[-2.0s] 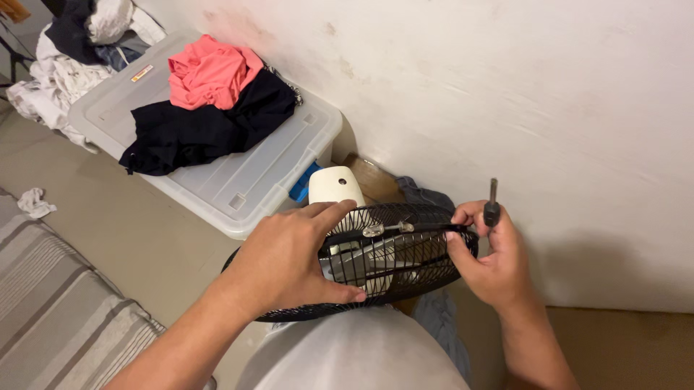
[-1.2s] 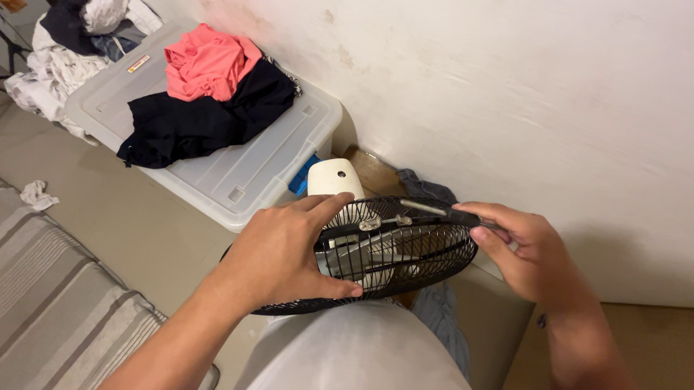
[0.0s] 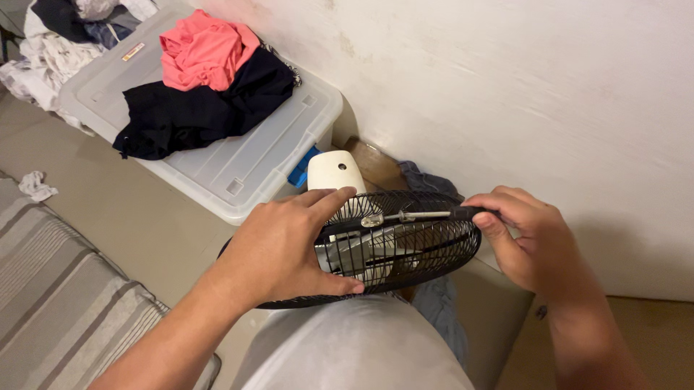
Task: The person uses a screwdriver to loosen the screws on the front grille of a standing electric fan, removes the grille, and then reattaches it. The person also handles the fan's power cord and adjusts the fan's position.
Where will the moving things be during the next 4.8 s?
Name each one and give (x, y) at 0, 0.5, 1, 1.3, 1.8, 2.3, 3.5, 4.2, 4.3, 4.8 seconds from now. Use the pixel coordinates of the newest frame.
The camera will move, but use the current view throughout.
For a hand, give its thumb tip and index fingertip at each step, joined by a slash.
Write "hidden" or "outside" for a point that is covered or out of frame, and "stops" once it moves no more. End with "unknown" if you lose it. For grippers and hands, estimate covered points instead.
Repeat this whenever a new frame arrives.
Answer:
left hand: (354, 295)/(350, 183) (356, 292)/(347, 186) (358, 292)/(349, 189) (354, 293)/(348, 186) (358, 294)/(349, 189) (359, 297)/(351, 191) (362, 293)/(376, 191) stops
right hand: (471, 215)/(467, 206) (464, 223)/(462, 204) (461, 227)/(463, 201) (459, 219)/(457, 208) (466, 222)/(461, 205) (466, 225)/(463, 208) (457, 231)/(460, 211) (455, 221)/(449, 206) stops

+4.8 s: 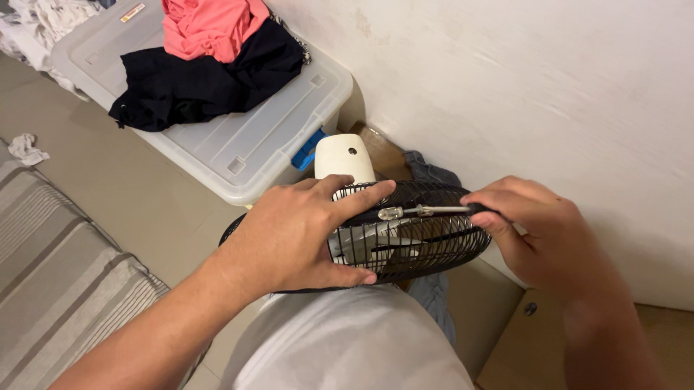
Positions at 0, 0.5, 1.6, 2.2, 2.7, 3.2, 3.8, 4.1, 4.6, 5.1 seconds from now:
right hand: (471, 215)/(469, 201) (473, 221)/(472, 203) (472, 220)/(472, 203) (475, 224)/(483, 205) (472, 223)/(485, 205) (468, 230)/(477, 202) (476, 227)/(483, 208) (475, 218)/(473, 205) stops

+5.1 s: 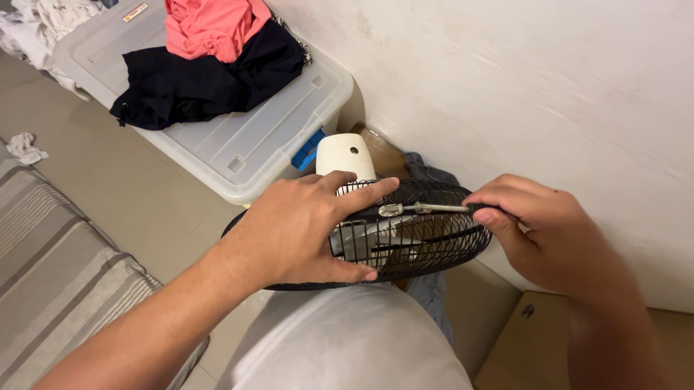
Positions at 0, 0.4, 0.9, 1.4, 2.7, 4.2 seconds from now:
black-handled screwdriver: (470, 208) (468, 206) (470, 209) (468, 211) (463, 208) (455, 206)
electric fan with black grille: (360, 227) (358, 228) (359, 229) (358, 230) (351, 229) (345, 227)
left hand: (370, 280)/(394, 178) (366, 281)/(395, 177) (370, 284)/(395, 180) (373, 286)/(398, 181) (392, 224)/(383, 205) (393, 228)/(385, 207)
right hand: (475, 215)/(471, 202) (471, 223)/(474, 200) (475, 224)/(478, 203) (469, 225)/(472, 203) (469, 220)/(469, 197) (460, 221)/(466, 200)

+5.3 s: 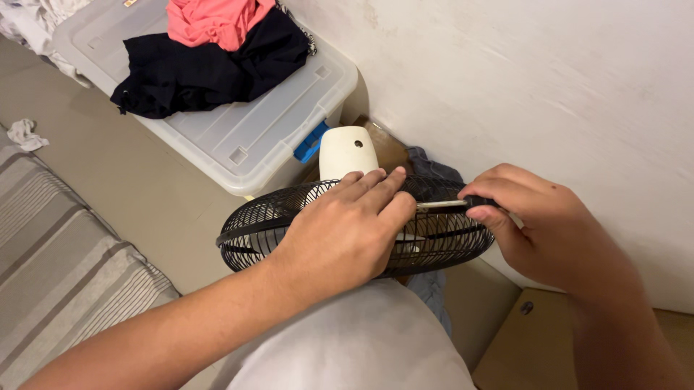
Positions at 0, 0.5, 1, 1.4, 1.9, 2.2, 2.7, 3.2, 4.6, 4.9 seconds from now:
electric fan with black grille: (356, 222) (350, 221) (351, 219) (352, 218) (355, 215) (354, 213) (350, 208) (353, 206) stops
left hand: (386, 226)/(395, 202) (394, 224)/(389, 201) (399, 214)/(394, 193) (376, 213)/(375, 190) (359, 207)/(373, 192) (370, 212)/(381, 195) (378, 207)/(373, 186) (366, 200)/(379, 188) (368, 196)/(378, 184) (378, 199)/(367, 185)
right hand: (470, 211)/(468, 196) (465, 213)/(468, 196) (463, 222)/(464, 189) (467, 219)/(475, 198) (470, 206)/(476, 188) (471, 198)/(474, 189) (472, 215)/(479, 193) (473, 211)/(482, 190) (472, 209)/(466, 182) (473, 212)/(477, 187)

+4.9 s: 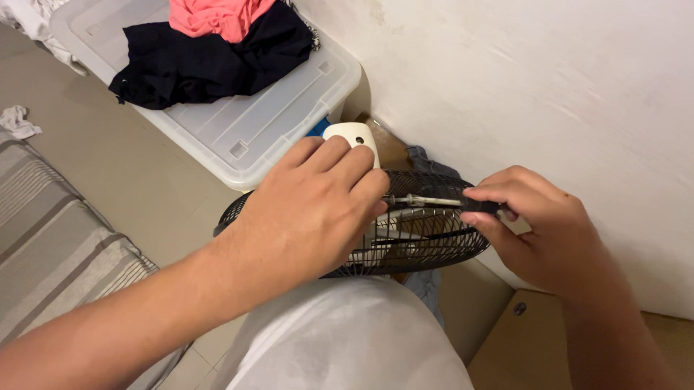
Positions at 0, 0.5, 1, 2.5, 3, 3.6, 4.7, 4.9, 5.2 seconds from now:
left hand: (374, 212)/(362, 199) (364, 223)/(372, 201) (376, 219)/(364, 199) (379, 208)/(370, 193) (375, 210)/(373, 190) (372, 213)/(371, 193) (368, 210)/(374, 190) (378, 211)/(377, 190) (397, 223)/(385, 174)
right hand: (467, 219)/(470, 194) (463, 202)/(463, 190) (473, 215)/(479, 192) (466, 210)/(471, 184) (456, 195)/(457, 183) (458, 209)/(463, 187) (458, 204)/(462, 187) (456, 203)/(457, 192) (456, 210)/(463, 186)

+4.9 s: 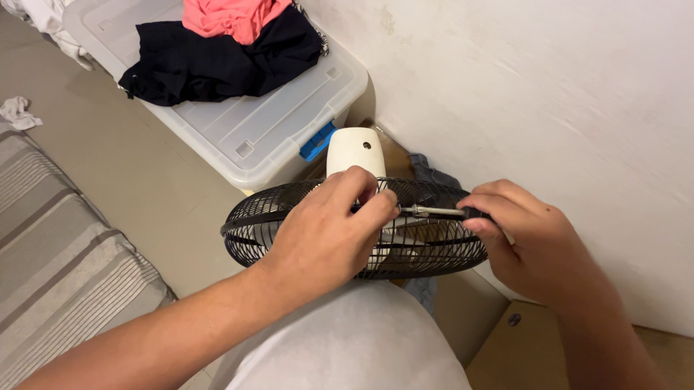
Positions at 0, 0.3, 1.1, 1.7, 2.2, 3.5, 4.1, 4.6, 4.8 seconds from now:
left hand: (386, 223)/(387, 203) (405, 235)/(396, 187) (416, 270)/(381, 181) (415, 265)/(382, 178) (412, 262)/(379, 178) (338, 260)/(319, 165) (339, 258)/(321, 162) (342, 261)/(328, 164) (341, 260)/(327, 162)
right hand: (462, 219)/(463, 208) (462, 226)/(470, 203) (462, 212)/(458, 212) (457, 222)/(460, 206) (457, 216)/(456, 206) (467, 218)/(477, 201) (473, 212)/(479, 194) (466, 213)/(474, 200) (465, 217)/(475, 194)

